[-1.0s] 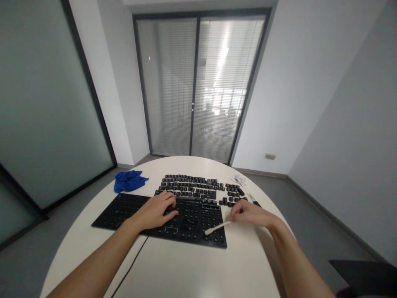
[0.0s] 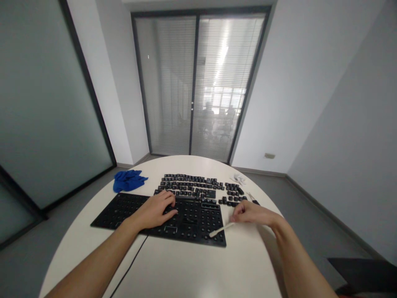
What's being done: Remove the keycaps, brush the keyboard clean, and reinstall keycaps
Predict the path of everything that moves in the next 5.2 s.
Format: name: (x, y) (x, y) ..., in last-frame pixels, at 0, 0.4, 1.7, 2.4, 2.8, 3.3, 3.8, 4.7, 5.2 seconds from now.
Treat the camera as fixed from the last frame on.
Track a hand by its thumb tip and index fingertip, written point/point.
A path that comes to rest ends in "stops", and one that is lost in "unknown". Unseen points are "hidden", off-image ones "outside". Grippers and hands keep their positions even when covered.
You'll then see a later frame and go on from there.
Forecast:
white cleaning brush: (228, 226) (228, 212) (226, 212) (228, 222) (230, 234) (224, 232) (222, 214) (250, 194) (248, 195)
left hand: (177, 210)/(174, 208) (176, 210)/(173, 209) (175, 210)/(173, 209) (168, 207)/(169, 208) (169, 207)/(170, 208) (170, 207)/(170, 208) (171, 207)/(170, 208) (177, 219)/(174, 211) (174, 239)/(182, 213)
right hand: (231, 219)/(240, 226) (231, 209)/(239, 216) (226, 210)/(224, 213) (230, 223)/(229, 228) (233, 233)/(233, 239) (228, 230)/(226, 235) (222, 216)/(222, 218) (251, 190)/(251, 192) (249, 194)/(249, 196)

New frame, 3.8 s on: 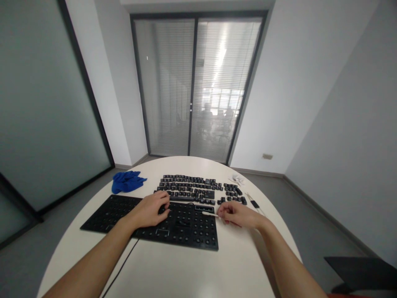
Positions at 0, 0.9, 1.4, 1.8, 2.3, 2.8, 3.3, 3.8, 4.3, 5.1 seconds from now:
black keyboard: (153, 223) (155, 226) (159, 228) (163, 230) (173, 234) (171, 235) (182, 238) (206, 236) (204, 234) (206, 232)
white cleaning brush: (219, 216) (247, 195) (246, 196) (245, 195) (245, 196) (244, 204) stops
left hand: (167, 209)/(166, 210) (173, 221)/(170, 213) (169, 242)/(179, 215) (176, 243)/(184, 216) (193, 247)/(195, 218) (171, 207)/(176, 201) (149, 190)/(148, 184) (148, 193)/(146, 193) stops
right hand: (219, 217)/(219, 220) (248, 191)/(248, 193) (246, 195)/(247, 197) (246, 195)/(246, 197) (244, 190)/(244, 191) (178, 253)/(172, 223) (177, 268)/(169, 231) (214, 261)/(201, 229) (209, 257)/(197, 227) (186, 220)/(180, 217)

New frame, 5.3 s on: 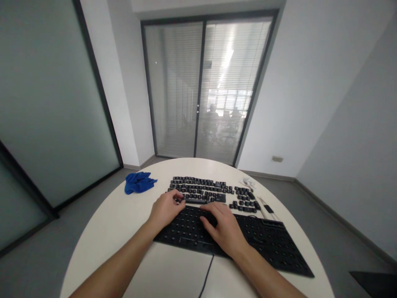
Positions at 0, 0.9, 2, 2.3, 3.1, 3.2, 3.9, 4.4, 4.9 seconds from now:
small black keycap: (179, 199) (196, 219) (156, 235) stops
left hand: (183, 201)/(182, 199) (174, 207)/(173, 208) (169, 207)/(166, 207) stops
right hand: (204, 217)/(201, 210) (198, 224)/(194, 217) (157, 238)/(156, 234) stops

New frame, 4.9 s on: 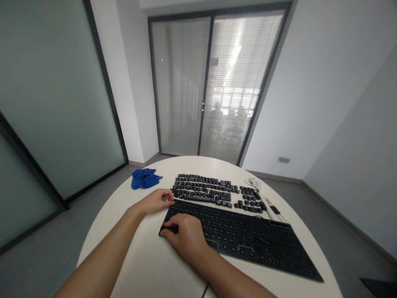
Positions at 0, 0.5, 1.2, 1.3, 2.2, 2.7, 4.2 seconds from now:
small black keycap: hidden hidden hidden hidden (176, 196) (183, 196) (170, 231)
left hand: (174, 204)/(172, 203) (175, 203)/(172, 203) (173, 202)/(171, 203) (172, 202)/(172, 203) (175, 197)/(179, 194) (181, 194)/(183, 190) (180, 198)/(180, 203)
right hand: (163, 232)/(162, 228) (164, 232)/(161, 228) (163, 234)/(159, 231) (163, 234)/(159, 232) (166, 236)/(164, 232) (186, 212)/(183, 206) (171, 236)/(169, 228)

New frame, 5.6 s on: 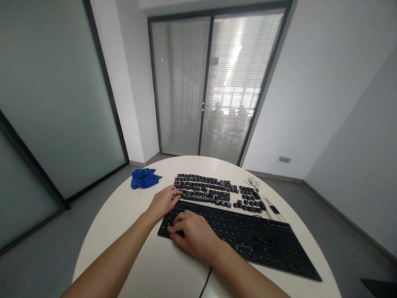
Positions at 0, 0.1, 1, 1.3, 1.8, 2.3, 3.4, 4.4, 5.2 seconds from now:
small black keycap: (180, 196) (180, 196) (180, 196) (179, 197) (187, 198) (190, 204) (176, 235) stops
left hand: (180, 196)/(183, 194) (180, 195)/(183, 194) (181, 195)/(180, 196) (181, 196)/(179, 198) (188, 198)/(188, 198) (190, 200)/(189, 202) (182, 205)/(183, 204) (183, 205)/(184, 204) (184, 200)/(188, 198)
right hand: (173, 234)/(167, 234) (173, 234)/(167, 234) (175, 235)/(170, 234) (174, 238)/(168, 236) (194, 208)/(188, 200) (191, 208)/(190, 204) (177, 239)/(176, 234) (179, 238)/(178, 238) (204, 203)/(201, 203)

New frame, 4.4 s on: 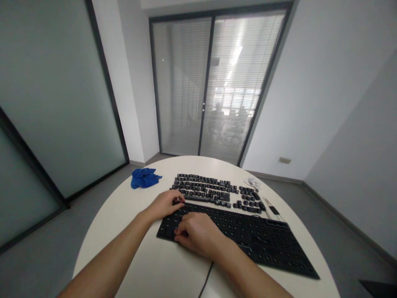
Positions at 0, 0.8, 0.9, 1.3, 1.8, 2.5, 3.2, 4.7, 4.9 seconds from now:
black spacebar keycap: (197, 199) (195, 198) (196, 198) (194, 199) (195, 199) (195, 196) (201, 230) (200, 240) (197, 240)
left hand: (182, 204)/(184, 204) (183, 200)/(188, 197) (183, 199)/(188, 198) (183, 197)/(185, 201) (183, 198)/(185, 202) (183, 197)/(189, 195) (190, 229)/(195, 226) (188, 240)/(190, 237) (190, 224)/(191, 228)
right hand: (178, 237)/(177, 238) (203, 202)/(200, 202) (207, 201)/(204, 200) (206, 201)/(202, 202) (206, 202)/(204, 199) (207, 199)/(203, 196) (211, 234)/(209, 229) (210, 250)/(211, 245) (212, 248)/(212, 243)

